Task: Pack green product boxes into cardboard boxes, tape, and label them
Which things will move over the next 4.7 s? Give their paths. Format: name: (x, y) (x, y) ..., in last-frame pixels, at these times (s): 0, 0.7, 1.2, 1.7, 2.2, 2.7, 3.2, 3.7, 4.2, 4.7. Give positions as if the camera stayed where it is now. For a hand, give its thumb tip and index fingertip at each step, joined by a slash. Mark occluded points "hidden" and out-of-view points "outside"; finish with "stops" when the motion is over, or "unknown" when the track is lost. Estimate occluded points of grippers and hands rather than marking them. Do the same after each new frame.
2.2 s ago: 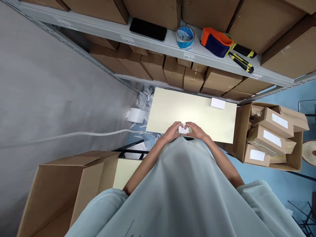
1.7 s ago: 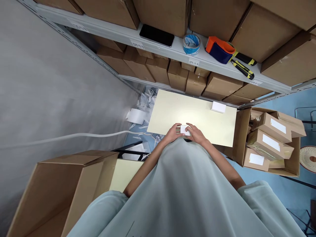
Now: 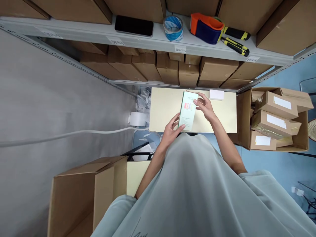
green product box with pink picture: (188, 111) (190, 115) (188, 115) (190, 116) (192, 118) (187, 119) (190, 122) (184, 124) (185, 118) (190, 115)
left hand: (184, 125)/(179, 112) (180, 127)/(185, 120) (185, 127)/(183, 120) (183, 128)/(188, 125) (189, 130)/(185, 119) (177, 129)/(183, 125) (188, 133)/(185, 123) (184, 126)/(179, 116) (185, 128)/(183, 117) (185, 122)/(183, 115)
right hand: (194, 100)/(193, 94) (197, 100)/(193, 97) (191, 103)/(192, 100) (199, 103)/(195, 99) (195, 106)/(195, 103) (200, 109)/(195, 99) (194, 113)/(193, 106) (188, 131)/(185, 127) (187, 126)/(186, 117) (190, 105)/(191, 110)

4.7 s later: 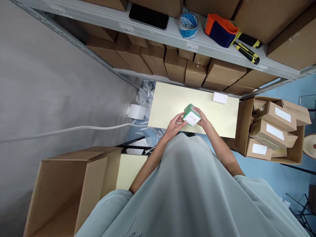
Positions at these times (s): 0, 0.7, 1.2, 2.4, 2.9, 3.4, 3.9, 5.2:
green product box with pink picture: (192, 115) (168, 103) (159, 95) (161, 95) stops
small cardboard box with white label: hidden hidden hidden outside outside outside outside (197, 113)
left hand: (187, 121)/(186, 114) (164, 112)/(159, 110) (155, 107)/(153, 103) (115, 235)/(124, 221) outside unknown
right hand: (193, 105)/(193, 110) (171, 92)/(174, 93) (156, 87)/(162, 82) (138, 202)/(138, 193) outside outside outside (209, 116)/(208, 110)

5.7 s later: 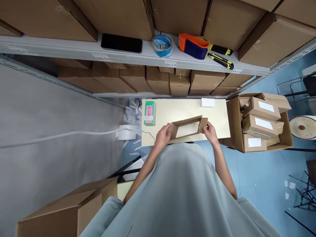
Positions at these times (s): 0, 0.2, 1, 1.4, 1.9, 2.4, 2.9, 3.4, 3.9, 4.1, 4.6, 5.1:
small cardboard box with white label: (188, 128) (185, 126) (187, 121) (190, 122) (192, 123) (197, 121) (196, 129) (195, 123) (193, 121) (193, 121) (199, 121) (199, 121)
left hand: (168, 132)/(173, 124) (168, 128)/(171, 119) (181, 128)/(178, 119) (175, 124)/(174, 117) (178, 123)/(176, 123) (182, 121)/(181, 120) (183, 128)/(181, 128) (182, 123)/(181, 123) (180, 121)/(180, 121) (180, 121)/(181, 119) (191, 72)/(192, 64) (188, 63)/(192, 43)
right hand: (203, 128)/(201, 124) (202, 128)/(200, 122) (195, 128)/(194, 122) (201, 120)/(200, 115) (201, 120)/(201, 119) (205, 118)/(204, 118) (204, 127)/(203, 127) (203, 122)/(202, 121) (201, 120)/(199, 120) (200, 119)/(199, 119) (194, 62)/(198, 54) (191, 52)/(193, 48)

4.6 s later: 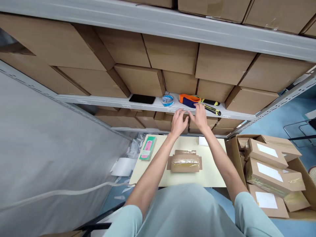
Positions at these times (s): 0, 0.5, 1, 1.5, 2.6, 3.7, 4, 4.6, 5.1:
orange and blue tape dispenser: (189, 101) (188, 99) (189, 100) (205, 110) (193, 163) (193, 170) (193, 171) (195, 176) (190, 162)
left hand: (187, 117)/(187, 112) (186, 110)/(190, 98) (186, 113)/(188, 101) (188, 129)/(190, 122) (181, 161)/(182, 158) (182, 168)/(184, 162) (183, 168)/(184, 166) (177, 169)/(176, 170) (172, 161)/(170, 164)
right hand: (189, 111)/(192, 105) (189, 103)/(191, 101) (189, 106)/(190, 103) (204, 115)/(206, 112) (194, 171)/(196, 168) (196, 179)/(197, 174) (196, 181)/(197, 175) (198, 183)/(204, 182) (191, 168)/(198, 165)

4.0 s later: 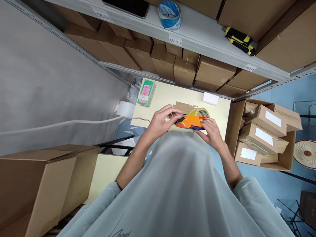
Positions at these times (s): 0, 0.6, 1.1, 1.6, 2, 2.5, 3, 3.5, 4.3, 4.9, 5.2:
small cardboard box with white label: (185, 109) (185, 109) (185, 109) (177, 111) (178, 112) (186, 113) (193, 115) (196, 115) (197, 113) (199, 114) (199, 115)
orange and blue tape dispenser: (192, 122) (193, 127) (189, 114) (186, 112) (186, 113) (189, 114) (197, 117) (221, 119) (221, 120) (218, 120) (216, 119)
left hand: (182, 116)/(182, 114) (174, 117)/(173, 118) (169, 110)/(167, 112) (173, 111)/(170, 112) (172, 114)/(168, 110) (183, 126)/(179, 102) (183, 123)/(182, 104) (187, 123)/(183, 105) (188, 124)/(184, 104) stops
right hand: (193, 131)/(195, 126) (195, 133)/(201, 134) (190, 119)/(197, 119) (185, 116)/(194, 116) (185, 117)/(193, 116) (187, 120)/(194, 118) (192, 121)/(198, 120) (220, 122)/(224, 124) (220, 122)/(224, 122) (213, 122)/(219, 122) (214, 123)/(216, 120)

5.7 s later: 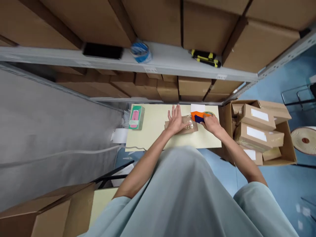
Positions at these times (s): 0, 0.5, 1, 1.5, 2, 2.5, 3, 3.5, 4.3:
small cardboard box with white label: (185, 125) (185, 125) (185, 125) (177, 125) (173, 132) (173, 132) (172, 132) (172, 128) (173, 132)
orange and blue tape dispenser: (201, 117) (175, 60) (174, 57) stops
left hand: (191, 123)/(180, 104) (178, 70)/(156, 44) (164, 99)/(153, 88) (171, 131)/(169, 127) (176, 132)/(163, 130) (172, 131)/(163, 130) (163, 129)/(164, 128) (152, 130)/(161, 128) (168, 136)/(167, 131)
right hand: (201, 122)/(202, 119) (176, 69)/(180, 60) (179, 72)/(183, 62) (189, 123)/(190, 120) (181, 131)/(187, 129) (182, 130)/(189, 126) (187, 126)/(186, 129) (190, 133)/(190, 125) (184, 134)/(180, 132)

